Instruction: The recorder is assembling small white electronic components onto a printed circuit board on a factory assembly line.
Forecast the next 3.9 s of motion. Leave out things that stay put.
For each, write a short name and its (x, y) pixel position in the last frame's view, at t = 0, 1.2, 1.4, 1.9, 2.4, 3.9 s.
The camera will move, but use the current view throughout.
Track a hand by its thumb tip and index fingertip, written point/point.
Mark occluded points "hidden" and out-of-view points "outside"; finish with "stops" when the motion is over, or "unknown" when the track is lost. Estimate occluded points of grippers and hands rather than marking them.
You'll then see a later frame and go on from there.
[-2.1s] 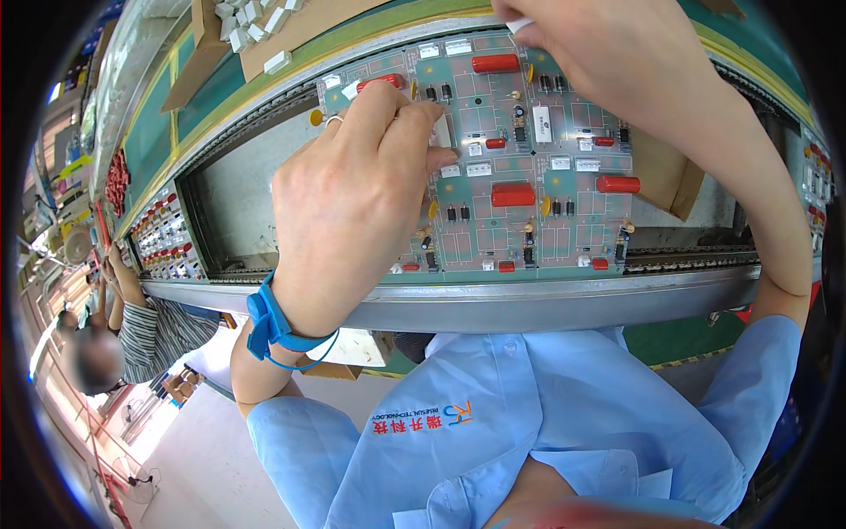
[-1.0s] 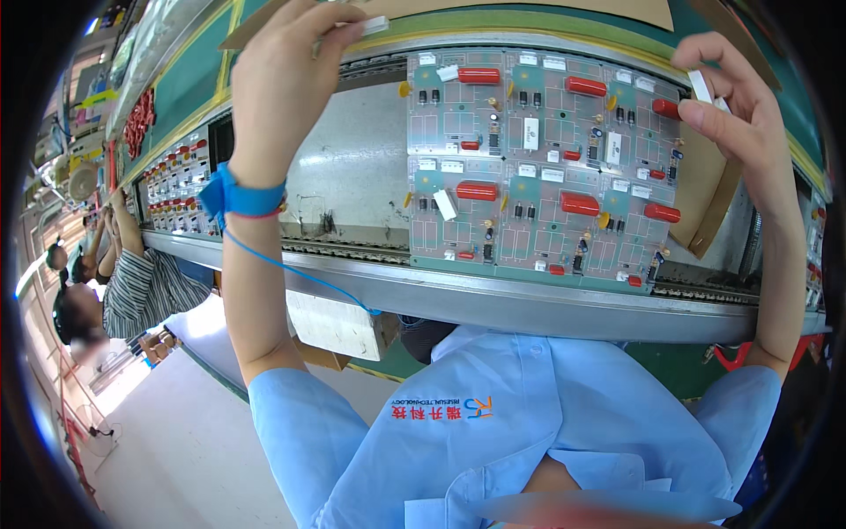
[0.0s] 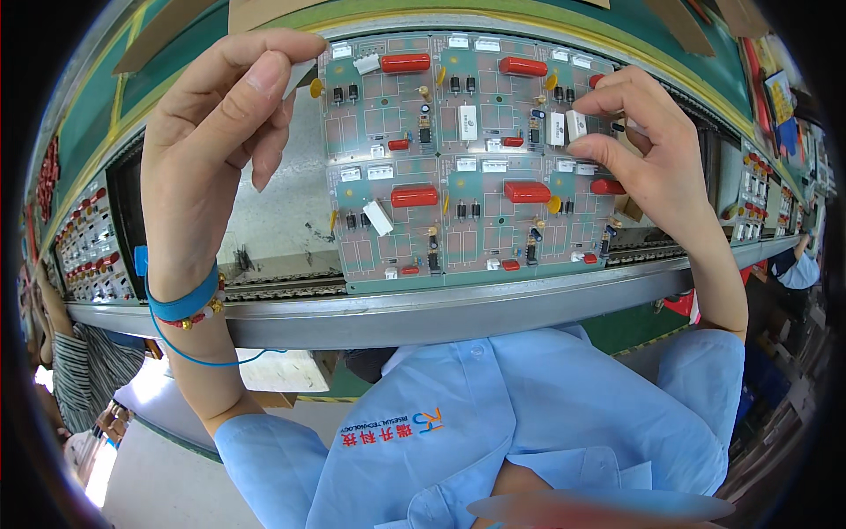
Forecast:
white ceramic resistor: hidden (627, 110) (631, 131) (656, 124) (648, 129) (554, 234)
white ceramic resistor: (299, 73) (425, 119) (429, 122) (424, 123) (436, 123) (446, 114)
white ceramic resistor: hidden hidden (367, 81) (365, 70) (399, 77) (358, 257)
white ceramic resistor: (378, 218) (378, 218) (378, 218) (378, 218) hidden (320, 252)
left hand: (264, 66)/(304, 39) (407, 150)/(429, 98) (411, 148)/(429, 98) (404, 150)/(435, 107) (415, 141)/(444, 98) (372, 268)/(341, 221)
right hand: (580, 147)/(587, 112) (609, 144)/(586, 104) (638, 157)/(603, 112) (658, 139)/(624, 101) (659, 153)/(631, 102) (556, 254)/(572, 226)

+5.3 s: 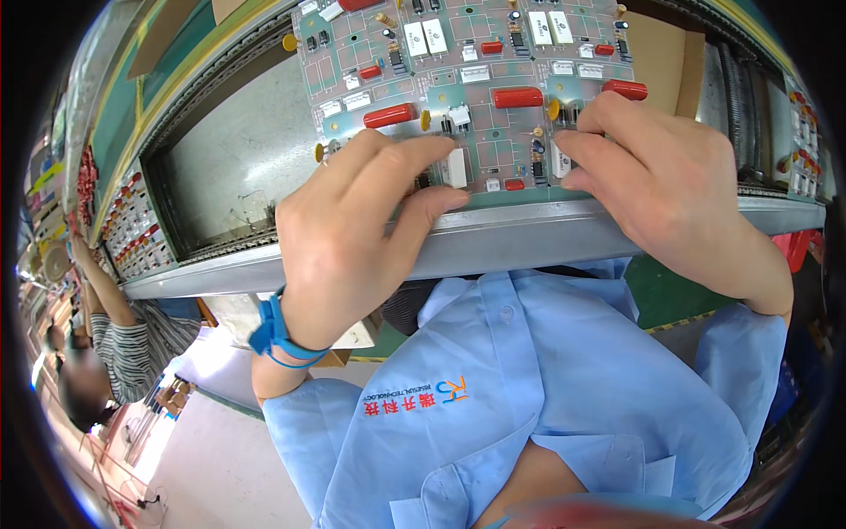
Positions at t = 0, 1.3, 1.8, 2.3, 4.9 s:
white ceramic resistor: hidden hidden (336, 182) (327, 170) (438, 176)
left hand: (438, 198)/(441, 149) (427, 194)/(447, 153) (345, 197)/(352, 152) (322, 191)/(332, 135) (431, 192)/(438, 147)

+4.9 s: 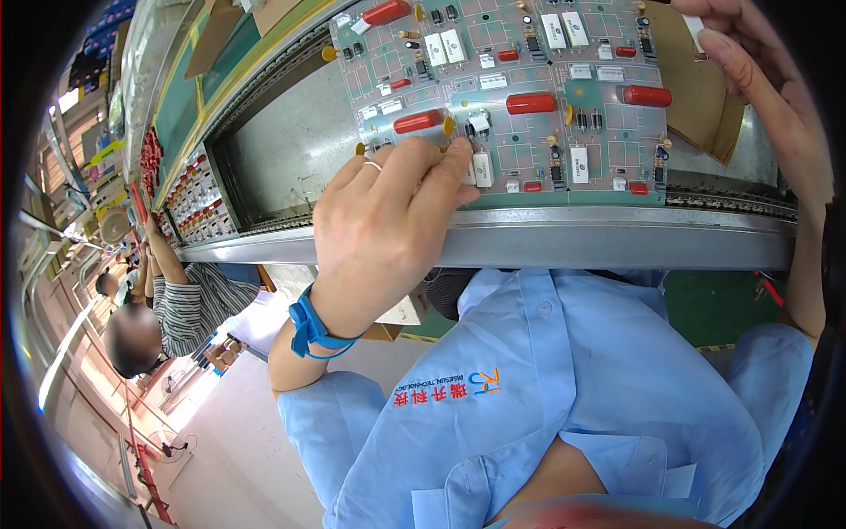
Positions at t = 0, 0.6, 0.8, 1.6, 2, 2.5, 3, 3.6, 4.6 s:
white ceramic resistor: (695, 33) (687, 30) (694, 41) (613, 163) (613, 162) (609, 164) (609, 163) (609, 161) (705, 174)
small white plastic connector: (478, 122) (478, 122) (478, 122) hidden hidden (438, 66) (464, 83) (564, 66) (564, 66)
left hand: (457, 188)/(460, 148) (453, 186)/(454, 154) (506, 145)/(503, 118) (410, 57)/(412, 35) (387, 73)/(398, 55) (414, 70)/(427, 59) (439, 88)/(439, 73) (331, 90)/(326, 85) (405, 51)/(387, 59)
right hand: (817, 204)/(816, 193) (819, 214)/(818, 203) (765, 147)/(756, 117) (628, 189)/(629, 151) (622, 187)/(626, 155) (636, 187)/(624, 147) unknown

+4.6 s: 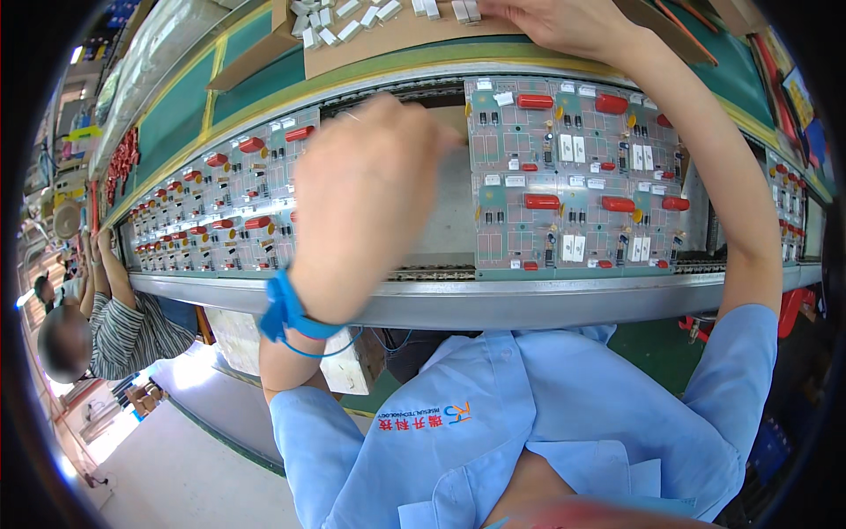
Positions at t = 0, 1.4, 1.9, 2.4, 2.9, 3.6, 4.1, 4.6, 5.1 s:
white ceramic resistor: hidden hidden hidden (589, 79) (522, 136) (494, 147) (484, 151) stops
white ceramic resistor: hidden hidden hidden hidden hidden (371, 87) (415, 122) (451, 153) (469, 150)
left hand: (442, 143)/(422, 144) (490, 78)/(488, 70) outside outside outside (377, 93)/(381, 87) (378, 112)/(387, 100) (446, 176)/(442, 140) (461, 166)/(458, 139)
right hand: (477, 13)/outside outside outside (594, 91)/(579, 73) (542, 150)/(533, 119) (521, 157)/(511, 129) (514, 146)/(496, 120) (432, 10)/outside (455, 6)/outside

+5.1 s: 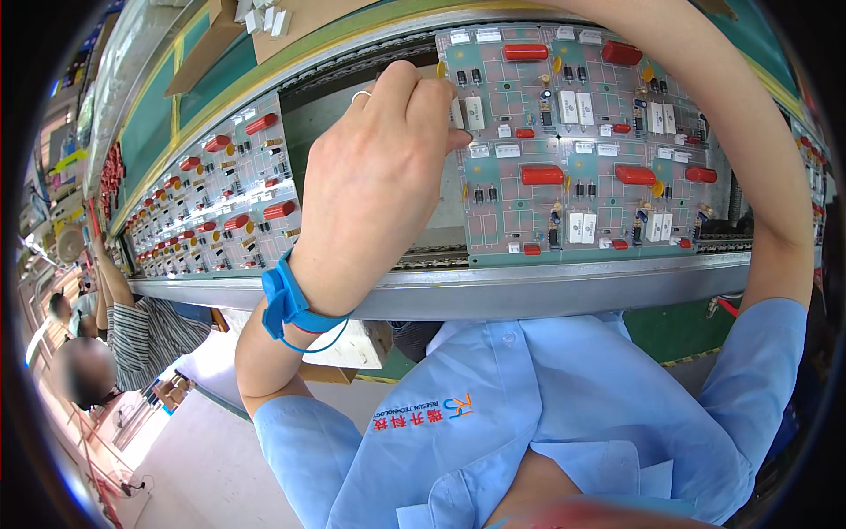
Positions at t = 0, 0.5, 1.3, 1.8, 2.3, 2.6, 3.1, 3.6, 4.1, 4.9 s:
white ceramic resistor: hidden hidden hidden hidden (410, 103) (398, 99) (405, 97) (427, 163) (467, 220) (478, 219)
white ceramic resistor: hidden hidden (582, 13) (618, 85) (524, 222) (525, 217) (523, 215) (506, 216) (490, 217) (490, 217)
left hand: (449, 133)/(441, 102) (439, 124)/(451, 95) (440, 119)/(450, 93) (447, 119)/(464, 85) (414, 119)/(427, 50) (336, 87)/(394, 86) (329, 86)/(371, 76) (396, 202)/(425, 144) (454, 239)/(461, 208) (471, 235)/(477, 209)
right hand: outside outside (575, 39)/(573, 2) (618, 105)/(596, 79) (541, 240)/(506, 206) (529, 237)/(488, 203) (524, 237)/(487, 213) (527, 249)/(492, 218) (587, 258)/(577, 221) (502, 324)/(490, 305)

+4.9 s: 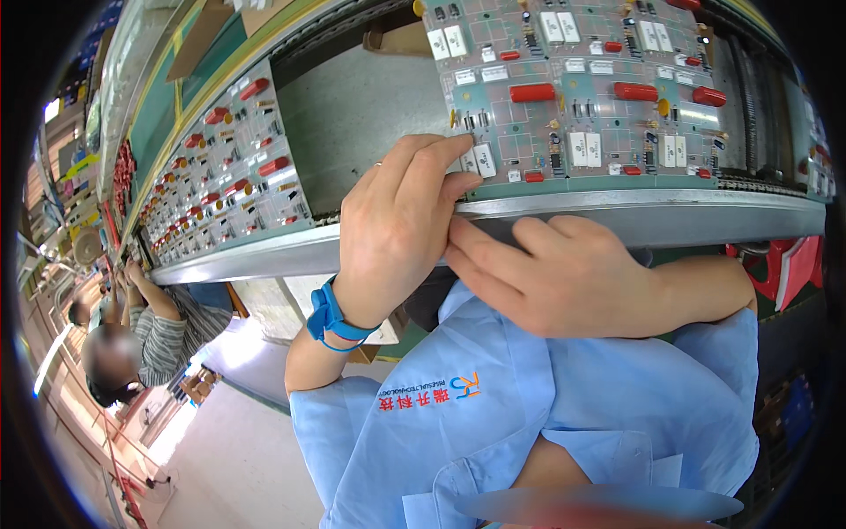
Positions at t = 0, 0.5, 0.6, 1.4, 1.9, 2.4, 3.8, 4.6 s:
green circuit board panel: (575, 57) (693, 78) (726, 89) hidden hidden hidden hidden hidden
green circuit board panel: (227, 161) (227, 161) (227, 161) (227, 161) (248, 165) (370, 107) (483, 90) (483, 90)
white ceramic resistor: (468, 161) (591, 147) (591, 147) hidden hidden hidden hidden hidden
left hand: (461, 178)/(462, 146) (509, 158)/(546, 132) (493, 157)/(526, 128) (202, 202)/(189, 190) (203, 173)/(195, 164) (291, 128)/(277, 103) outside unknown
right hand: (503, 273)/(487, 251) (591, 221)/(572, 177) (629, 219)/(610, 171) (782, 206)/(772, 167) unknown

